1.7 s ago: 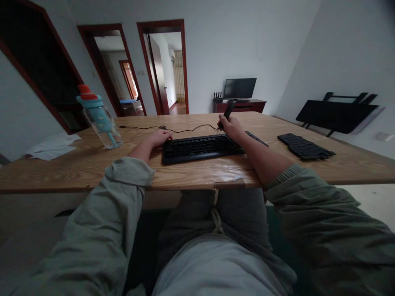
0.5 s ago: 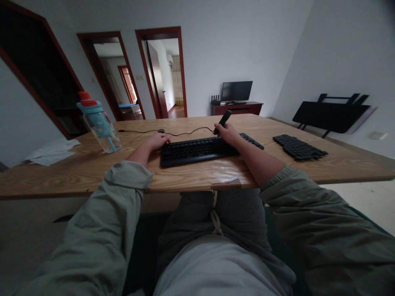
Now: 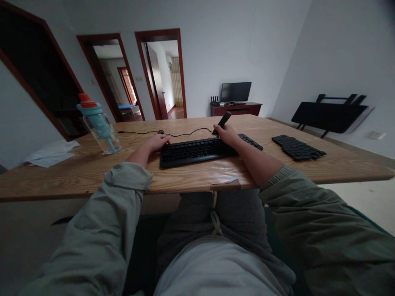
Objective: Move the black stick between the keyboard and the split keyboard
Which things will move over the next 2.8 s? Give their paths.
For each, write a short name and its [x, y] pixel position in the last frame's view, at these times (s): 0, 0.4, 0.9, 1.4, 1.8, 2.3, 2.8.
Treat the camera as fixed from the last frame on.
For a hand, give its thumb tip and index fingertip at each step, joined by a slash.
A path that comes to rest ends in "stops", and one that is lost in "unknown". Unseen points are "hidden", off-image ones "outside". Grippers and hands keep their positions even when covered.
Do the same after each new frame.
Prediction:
black stick tool: [222, 123] [223, 122] [220, 123] [221, 122] [214, 121] [212, 120] [215, 121]
right hand: [214, 125]/[215, 133] [214, 125]/[215, 134] [211, 129]/[212, 133] [209, 123]/[211, 128] stops

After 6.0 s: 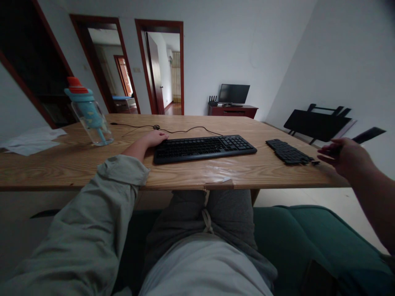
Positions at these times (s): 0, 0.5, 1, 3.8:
black stick tool: [354, 141] [366, 152] [326, 156] hidden
right hand: [330, 144]/[331, 144] [349, 150]/[354, 152] [316, 167]/[317, 158] unknown

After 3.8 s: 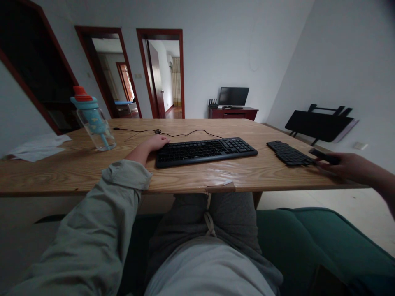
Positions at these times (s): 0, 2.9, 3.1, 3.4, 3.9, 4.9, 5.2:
black stick tool: hidden hidden [325, 154] [321, 153] [315, 140] [296, 99] [211, 112]

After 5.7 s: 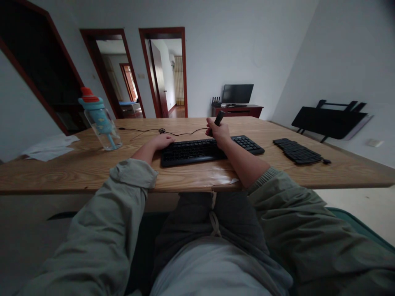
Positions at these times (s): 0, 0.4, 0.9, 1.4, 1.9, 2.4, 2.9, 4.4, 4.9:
black stick tool: [217, 123] [218, 123] [219, 123] [220, 123] [221, 123] [216, 122] [214, 122] [229, 117] [262, 112]
right hand: [206, 116]/[210, 125] [208, 116]/[210, 125] [209, 117]/[210, 126] [210, 116]/[211, 127] [211, 117]/[212, 127] [206, 117]/[209, 127] [205, 119]/[209, 129] [219, 116]/[223, 121] [246, 108]/[255, 117]

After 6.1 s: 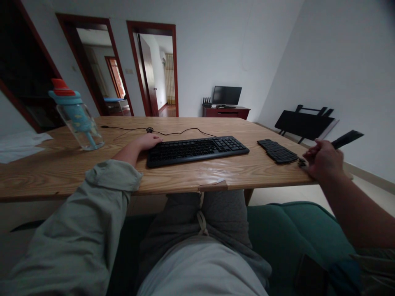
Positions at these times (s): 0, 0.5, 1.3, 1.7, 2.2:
black stick tool: [337, 144] [335, 138] [314, 154] [311, 155] [308, 154]
right hand: [312, 143]/[316, 146] [313, 144]/[319, 146] [298, 166]/[304, 162] [296, 167]/[303, 162] [296, 164]/[300, 159]

